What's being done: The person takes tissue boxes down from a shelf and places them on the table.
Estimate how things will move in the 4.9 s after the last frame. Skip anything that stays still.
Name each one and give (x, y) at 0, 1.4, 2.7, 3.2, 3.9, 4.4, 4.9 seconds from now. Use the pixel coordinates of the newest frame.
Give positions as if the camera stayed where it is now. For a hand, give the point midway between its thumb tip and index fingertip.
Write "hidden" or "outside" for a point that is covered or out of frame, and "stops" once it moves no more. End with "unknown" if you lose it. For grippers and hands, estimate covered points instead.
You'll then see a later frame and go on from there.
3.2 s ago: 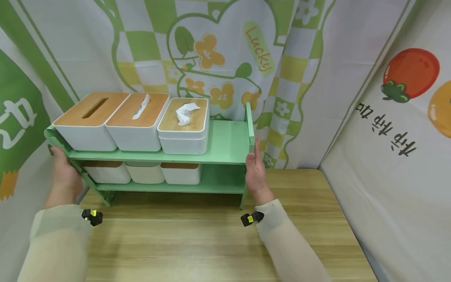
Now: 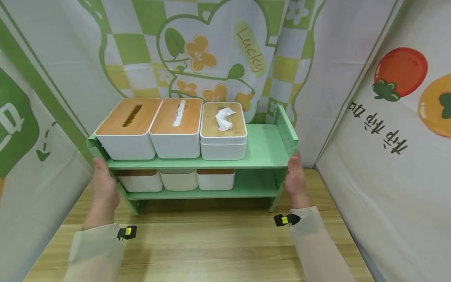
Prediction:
green two-tier shelf: (200, 164) (212, 161) (211, 161) (212, 161) (208, 162) stops
white tissue box with rounded bamboo lid: (223, 129) (237, 127) (237, 127) (237, 127) (232, 127) (228, 126) (229, 126)
left hand: (92, 157) (110, 154) (104, 114) (111, 120) (106, 122) (101, 122) (101, 122)
right hand: (287, 149) (297, 141) (294, 145) (294, 146) (292, 147) (287, 145) (287, 144)

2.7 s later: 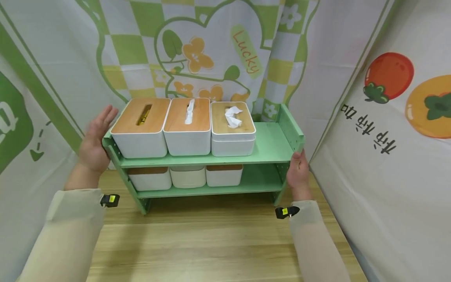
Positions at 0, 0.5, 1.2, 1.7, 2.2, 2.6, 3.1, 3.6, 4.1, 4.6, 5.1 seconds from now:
left hand: (101, 113) (107, 120) (103, 121) (97, 121) stops
right hand: (289, 145) (289, 146) (287, 147) (281, 145) (281, 144) (281, 145) (281, 146) (280, 146) (281, 147) (272, 143) (239, 135)

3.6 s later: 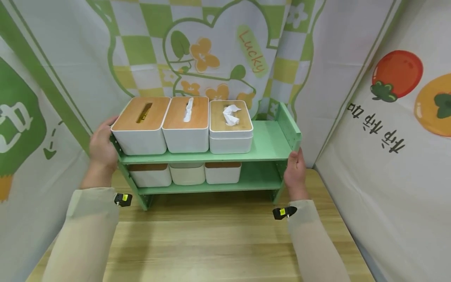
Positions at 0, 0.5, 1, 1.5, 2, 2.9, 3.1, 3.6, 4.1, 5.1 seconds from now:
white tissue box with rounded bamboo lid: (230, 125) (230, 125) (230, 125) (230, 125) (230, 125) (230, 127) (230, 128) (232, 132) (233, 133) (234, 140)
right hand: (286, 145) (287, 145) (278, 141) (245, 134) (233, 137) (220, 135) (220, 138) (218, 138) (218, 141) (218, 149)

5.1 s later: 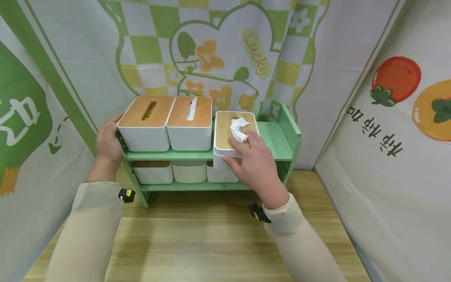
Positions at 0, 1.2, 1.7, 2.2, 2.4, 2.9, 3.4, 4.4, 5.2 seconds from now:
white tissue box with rounded bamboo lid: (236, 139) (237, 140) (237, 140) (238, 141) (239, 142) (239, 143) (240, 146) (239, 148) (242, 153)
right hand: (221, 148) (248, 138) (253, 142) (250, 143) (253, 144) (253, 150) (250, 152) stops

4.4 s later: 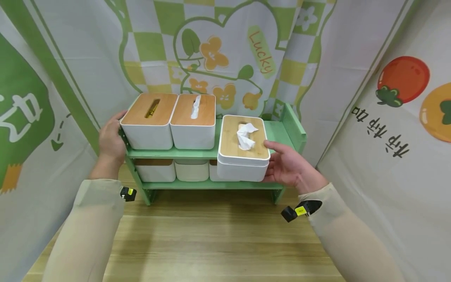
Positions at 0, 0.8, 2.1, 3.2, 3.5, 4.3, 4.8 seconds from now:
white tissue box with rounded bamboo lid: (243, 147) (246, 152) (255, 175) (255, 201) (254, 210) (254, 224) (248, 225)
right hand: (252, 151) (255, 153) (267, 178) (263, 204) (262, 213) (260, 225) (255, 227)

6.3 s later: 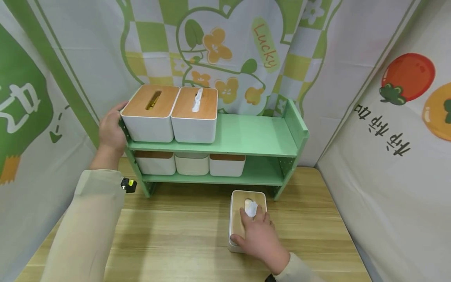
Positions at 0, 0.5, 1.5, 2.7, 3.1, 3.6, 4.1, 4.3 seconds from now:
white tissue box with rounded bamboo lid: (249, 221) (249, 221) (255, 223) (275, 222) (285, 222) (296, 223) (309, 221) (313, 221)
right hand: (230, 220) (226, 220) (232, 222) (254, 220) (263, 220) (275, 221) (288, 220) (293, 219)

